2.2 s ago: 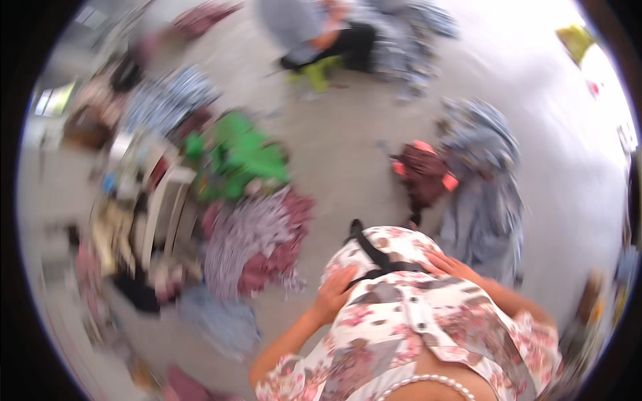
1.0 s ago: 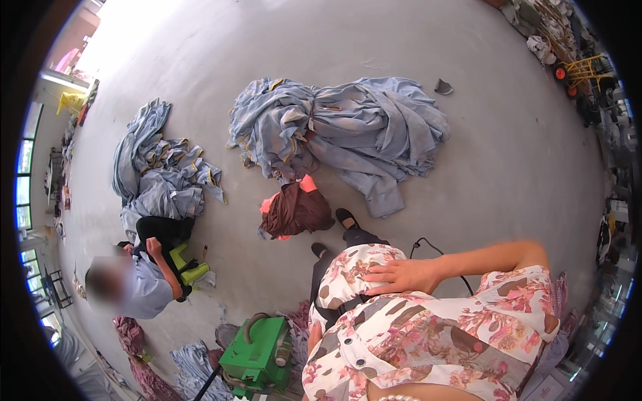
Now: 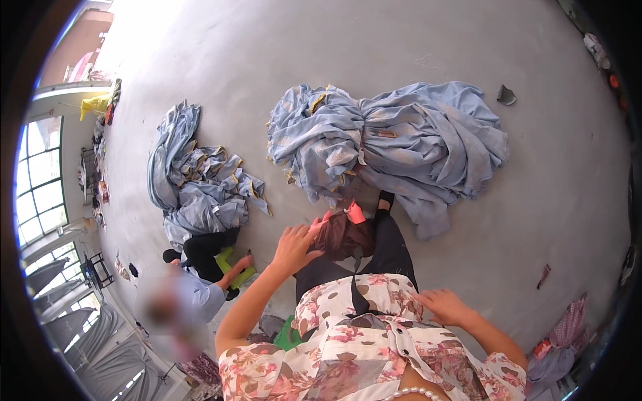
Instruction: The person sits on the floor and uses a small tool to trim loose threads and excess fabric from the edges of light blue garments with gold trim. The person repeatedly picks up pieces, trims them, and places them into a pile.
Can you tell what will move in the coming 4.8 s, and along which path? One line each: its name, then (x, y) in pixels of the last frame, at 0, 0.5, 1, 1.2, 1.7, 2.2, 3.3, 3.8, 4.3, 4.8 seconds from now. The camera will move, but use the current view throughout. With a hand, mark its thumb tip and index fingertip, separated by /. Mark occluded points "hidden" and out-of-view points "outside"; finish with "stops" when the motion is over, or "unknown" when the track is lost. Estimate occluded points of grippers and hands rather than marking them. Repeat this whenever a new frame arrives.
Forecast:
small thread snips: (385, 133) (385, 133) (375, 154) (371, 163) (361, 183) (350, 184) (369, 152) (385, 153) (388, 148) hidden
light blue garment with gold trim: hidden (328, 172) (328, 172) (328, 172) (328, 173) (293, 164) (320, 178) (320, 178) hidden hidden
tied bundle of light blue garments: (383, 143) (380, 142) (378, 139) (382, 131) (388, 127) (384, 127) (372, 133) (379, 134) (388, 110) (391, 119)
left hand: (322, 253)/(318, 230) (338, 150)/(343, 141) (295, 138)/(298, 132) (293, 155)/(294, 146) (322, 159)/(295, 150) (272, 141)/(273, 130) (315, 165)/(322, 144) (312, 149)/(315, 139) (310, 157)/(313, 152) (298, 164)/(296, 159)
right hand: (432, 318)/(415, 297) (358, 248)/(357, 231) (386, 140)/(386, 132) (382, 145)/(383, 143) (359, 185)/(358, 187) (347, 186)/(348, 182) (359, 153)/(365, 149) (373, 154)/(373, 155) (377, 151)/(377, 150) (373, 161)/(372, 159)

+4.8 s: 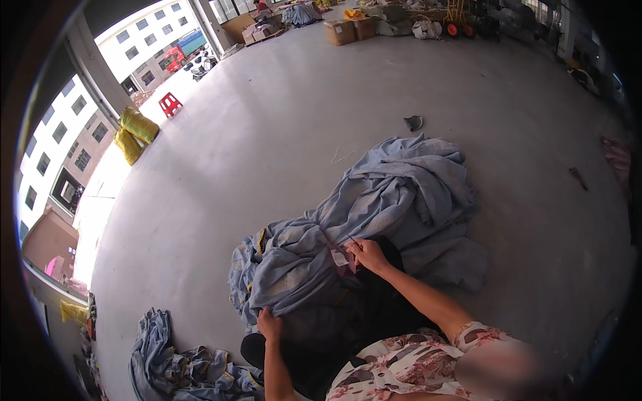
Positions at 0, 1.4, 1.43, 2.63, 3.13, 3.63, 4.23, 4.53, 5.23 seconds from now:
small thread snips: hidden (376, 251) (375, 252) (372, 273) (391, 264) (383, 256) (357, 250) (372, 253) (407, 252)
light blue garment with gold trim: hidden (328, 293) (329, 293) (355, 303) (343, 292) (340, 296) (334, 302) (336, 298) (351, 294)
left hand: (278, 315)/(272, 310) (308, 308)/(301, 298) (305, 307)/(299, 297) (324, 289)/(321, 286) (295, 294)/(295, 284) (296, 295)/(293, 290) (284, 303)/(280, 299) (292, 304)/(284, 298) (302, 325)/(299, 324)
right hand: (349, 244)/(348, 247) (358, 255)/(360, 258) (358, 257)/(360, 261) (368, 281)/(369, 271) (378, 269)/(379, 265) (373, 262)/(375, 259) (350, 259)/(351, 251) (364, 259)/(365, 252) (393, 256)/(391, 254)

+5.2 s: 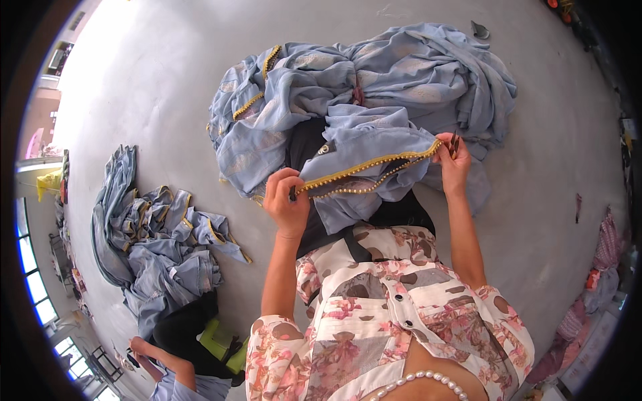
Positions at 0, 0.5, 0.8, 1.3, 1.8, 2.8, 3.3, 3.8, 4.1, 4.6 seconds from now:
small thread snips: (454, 145) (425, 199) (428, 178) (431, 147) (407, 174) (499, 171) (496, 146) (453, 122) hidden hidden
light blue garment with gold trim: (369, 160) (368, 175) (373, 188) (399, 193) (392, 199) (418, 179) (420, 179) (409, 176) (405, 172) (394, 185)
left hand: (297, 181)/(295, 180) (329, 219)/(321, 206) (380, 235)/(387, 214) (453, 266)/(467, 249) (354, 143)/(348, 141) (404, 199)/(391, 201) (376, 180)/(378, 181) (440, 232)/(435, 224) (434, 243)/(427, 232) (339, 228)/(323, 224)
right hand: (437, 141)/(436, 136) (419, 205)/(415, 202) (409, 237)/(401, 233) (414, 154)/(418, 158) (400, 177)/(406, 178) (479, 168)/(476, 168) (482, 141)/(480, 142) (438, 118)/(440, 108) (403, 118)/(413, 110) (431, 116)/(435, 116)

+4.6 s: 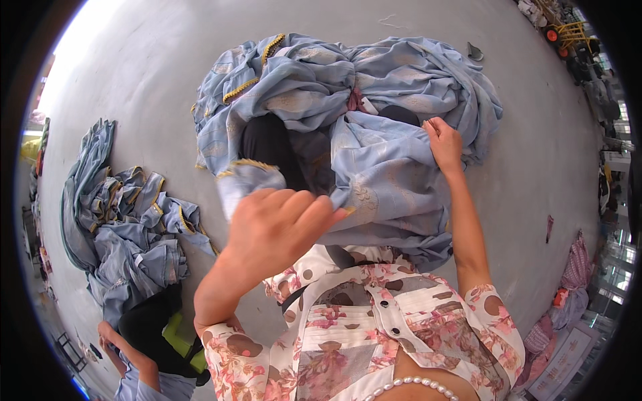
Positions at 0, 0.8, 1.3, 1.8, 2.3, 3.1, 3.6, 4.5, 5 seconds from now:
small thread snips: hidden (461, 146) (334, 168) (307, 174) (309, 171) (299, 192) (301, 192) (324, 171) (337, 164)
light blue garment with gold trim: (386, 185) (375, 187) (356, 180) (360, 184) (358, 181) (356, 181) (357, 180) (360, 174) (360, 171)
left hand: (336, 222)/(321, 216) (348, 237)/(345, 215) (272, 180)/(266, 179) (276, 185)/(281, 187) (278, 191)/(285, 193) (274, 197)/(281, 198) (278, 197)/(285, 199) (304, 205)/(295, 194) (306, 193)/(301, 188)
right hand: (424, 124)/(427, 126) (455, 145)/(457, 138) (321, 171)/(321, 166) (300, 184)/(304, 176) (292, 180)/(295, 185) (299, 197)/(304, 189) (301, 195)/(307, 187) (309, 178)/(301, 173) (314, 176)/(312, 155)

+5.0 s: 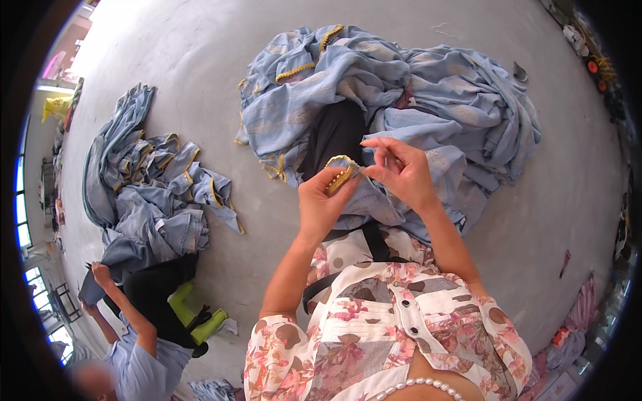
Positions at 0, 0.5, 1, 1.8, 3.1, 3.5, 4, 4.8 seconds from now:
small thread snips: (390, 157) (391, 147) (376, 167) (379, 167) (390, 168) (377, 159) (378, 177) (376, 173)
left hand: (355, 181)/(350, 175) (354, 178)/(351, 171) (354, 176)/(352, 164) (348, 174)/(349, 162) (350, 178)/(349, 167) (355, 185)/(356, 174) (345, 180)/(345, 167) (349, 186)/(351, 174)
right hand: (366, 166)/(368, 145) (373, 152)/(376, 151) (368, 174)/(378, 164) (375, 171)/(382, 164) (378, 166)/(385, 161) (361, 160)/(370, 157) (375, 179)/(381, 170) (380, 169)/(385, 165)

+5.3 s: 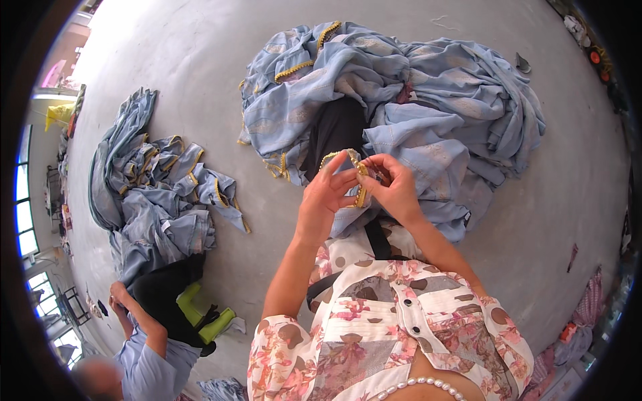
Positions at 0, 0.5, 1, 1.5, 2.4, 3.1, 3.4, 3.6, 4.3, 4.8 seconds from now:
small thread snips: (379, 174) (410, 146) (435, 133) (484, 145) (479, 179) (538, 183) (538, 134) (493, 161) (382, 172) (383, 189)
light blue garment with gold trim: (413, 165) (373, 185) (394, 171) (428, 171) (438, 170) (461, 168) (467, 152) (461, 134) stops
light blue garment with gold trim: hidden hidden hidden hidden hidden (375, 159) (392, 183) (422, 188) (379, 193) (366, 198)
left hand: (331, 170)/(344, 153) (287, 195)/(287, 178) (277, 218)/(279, 203) (291, 200)/(294, 188) (404, 178)/(400, 147) (379, 175)/(376, 156) (391, 196)/(397, 184) (395, 172)/(401, 167) (340, 221)/(345, 214) (332, 203)/(330, 192)
right hand: (358, 176)/(364, 164) (401, 151)/(398, 145) (429, 135)/(425, 134) (474, 149)/(470, 141) (469, 185)/(477, 166) (529, 174)/(532, 174) (533, 131)/(540, 125) (484, 150)/(485, 137) (361, 184)/(355, 179) (357, 197)/(358, 187)

